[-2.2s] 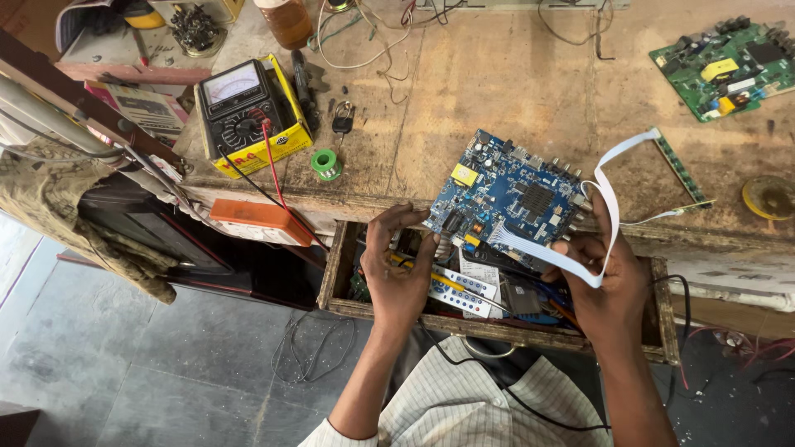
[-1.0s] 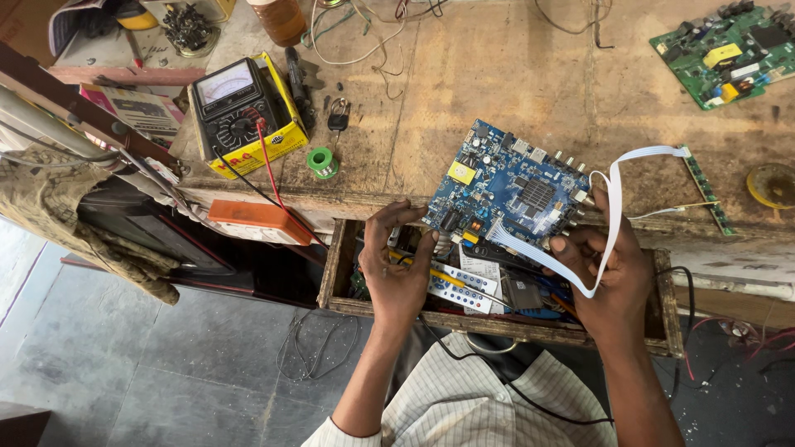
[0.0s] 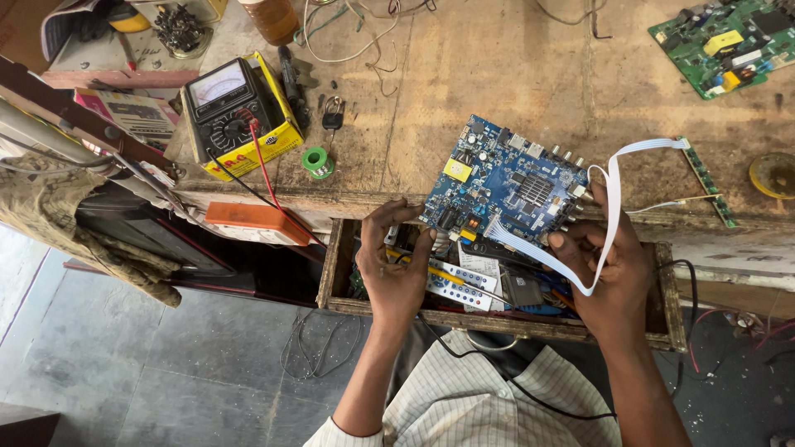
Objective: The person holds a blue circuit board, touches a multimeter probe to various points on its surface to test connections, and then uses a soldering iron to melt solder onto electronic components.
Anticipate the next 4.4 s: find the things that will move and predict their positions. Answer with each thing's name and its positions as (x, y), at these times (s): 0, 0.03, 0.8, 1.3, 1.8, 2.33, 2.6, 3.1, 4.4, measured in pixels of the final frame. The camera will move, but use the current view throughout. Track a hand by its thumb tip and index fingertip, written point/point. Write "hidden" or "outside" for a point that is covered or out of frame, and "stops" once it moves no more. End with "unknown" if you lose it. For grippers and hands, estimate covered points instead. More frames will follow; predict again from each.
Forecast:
left hand: (430, 232)/(410, 215) (430, 232)/(410, 215) (431, 231)/(415, 216) (433, 236)/(413, 216) (435, 240)/(414, 216) (438, 237)/(412, 215) (451, 243)/(426, 222) (456, 237)/(446, 227) (459, 209)/(432, 236)
right hand: (553, 237)/(592, 186) (554, 237)/(592, 186) (554, 236)/(597, 184) (557, 235)/(599, 182) (560, 233)/(603, 179) (571, 229)/(601, 187) (587, 226)/(594, 200) (566, 232)/(576, 214) (572, 232)/(580, 221)

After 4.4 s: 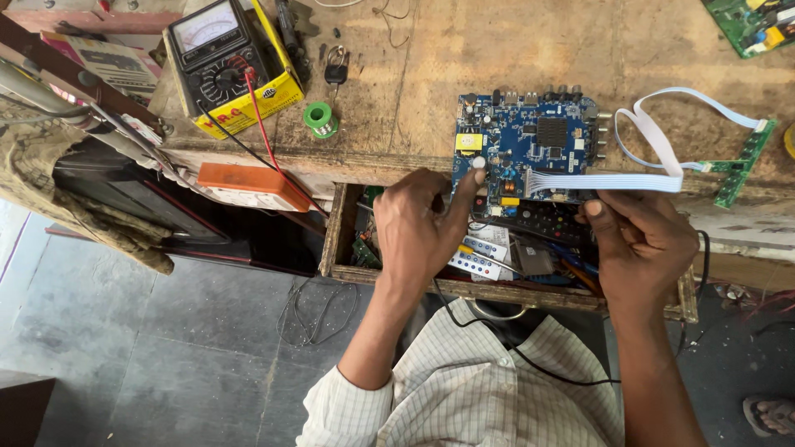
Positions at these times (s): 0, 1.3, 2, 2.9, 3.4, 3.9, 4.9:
left hand: (478, 173)/(445, 203) (458, 214)/(458, 202) (471, 228)/(472, 213) stops
right hand: (594, 202)/(603, 190) (601, 201)/(605, 186) (603, 195)/(608, 174) stops

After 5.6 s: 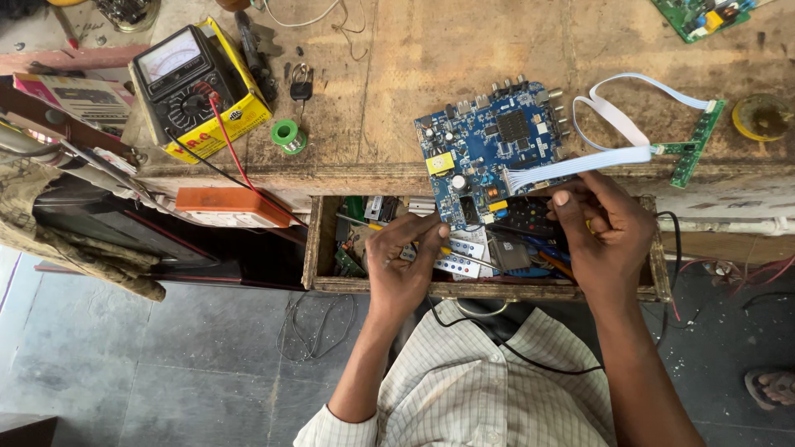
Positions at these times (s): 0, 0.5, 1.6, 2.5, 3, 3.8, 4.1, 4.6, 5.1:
right hand: (561, 195)/(572, 164) (562, 194)/(576, 159) (572, 206)/(584, 175) (570, 204)/(583, 168) (567, 203)/(580, 168) (564, 204)/(577, 168) (563, 204)/(580, 164) (565, 205)/(573, 177) (571, 209)/(580, 182)

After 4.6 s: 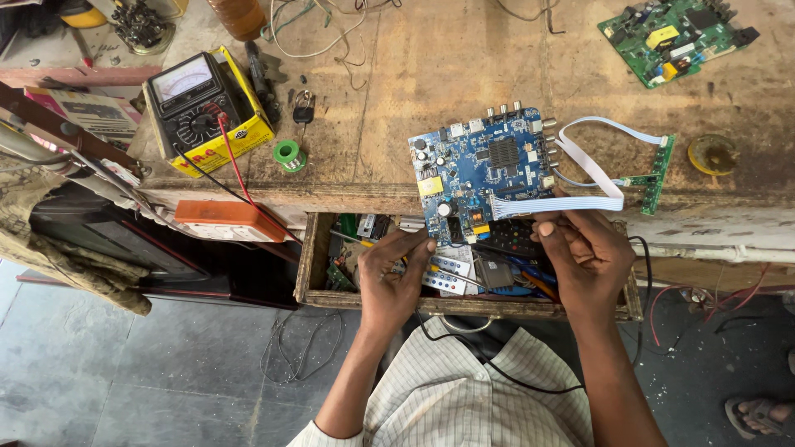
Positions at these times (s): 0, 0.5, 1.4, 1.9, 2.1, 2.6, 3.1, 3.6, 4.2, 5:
right hand: (547, 226)/(553, 200) (553, 229)/(559, 205) (551, 227)/(560, 200) (466, 263)/(472, 226) (469, 262)/(475, 224) (474, 264)/(476, 223) (468, 268)/(473, 221) (462, 272)/(452, 231) (463, 278)/(451, 237) (468, 245)/(499, 219)

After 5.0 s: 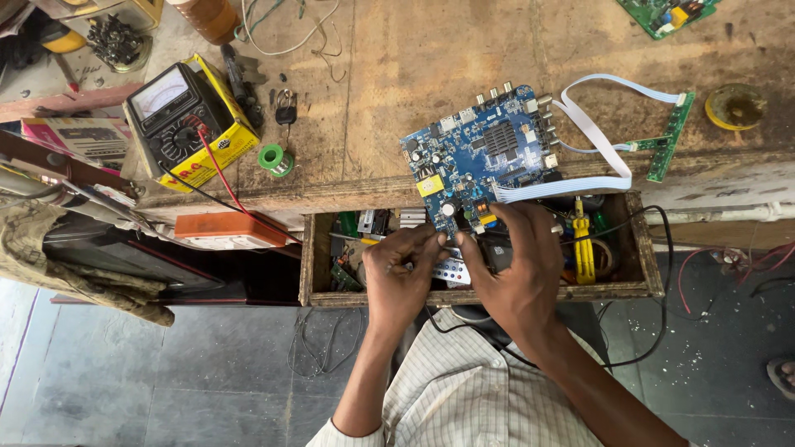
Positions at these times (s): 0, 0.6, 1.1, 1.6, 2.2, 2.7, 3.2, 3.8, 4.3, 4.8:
blue circuit board with ribbon cable and button strip: (476, 159) (474, 160) (463, 169) (463, 179) (439, 164) (447, 115) (440, 104) (444, 107) (460, 117) (470, 125)
black power cord: (509, 353) (509, 353) (509, 353) (509, 353) (509, 353) (509, 353) (509, 353) (509, 353) (509, 353) (418, 251)
left hand: (439, 237)/(439, 229) (441, 242)/(440, 231) (442, 254)/(440, 246) (463, 268)/(458, 256) (435, 223)/(424, 213) (375, 86)/(373, 92) (363, 81)/(366, 90) (364, 86)/(367, 95) (370, 102)/(376, 111) (372, 111)/(376, 116)
right hand: (463, 235)/(493, 206) (466, 217)/(488, 202) (496, 221)/(494, 207) (526, 223)/(522, 210) (521, 180)/(511, 157) (555, 164)/(551, 139) (500, 229)/(487, 206) (488, 239)/(496, 175) (465, 271)/(458, 202) (378, 247)/(365, 173)

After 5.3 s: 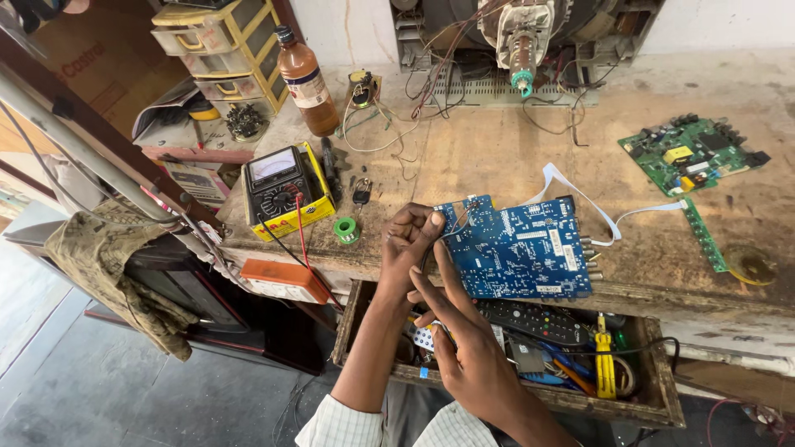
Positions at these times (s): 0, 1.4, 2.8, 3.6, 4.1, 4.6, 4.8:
blue circuit board with ribbon cable and button strip: (515, 248) (506, 261) (504, 262) (509, 259) stops
black power cord: (425, 267) (612, 341) (586, 317) (569, 336) (582, 337) stops
right hand: (433, 325)/(415, 270) (624, 281)/(672, 222) (584, 274)/(590, 245) (580, 276)/(579, 256) stops

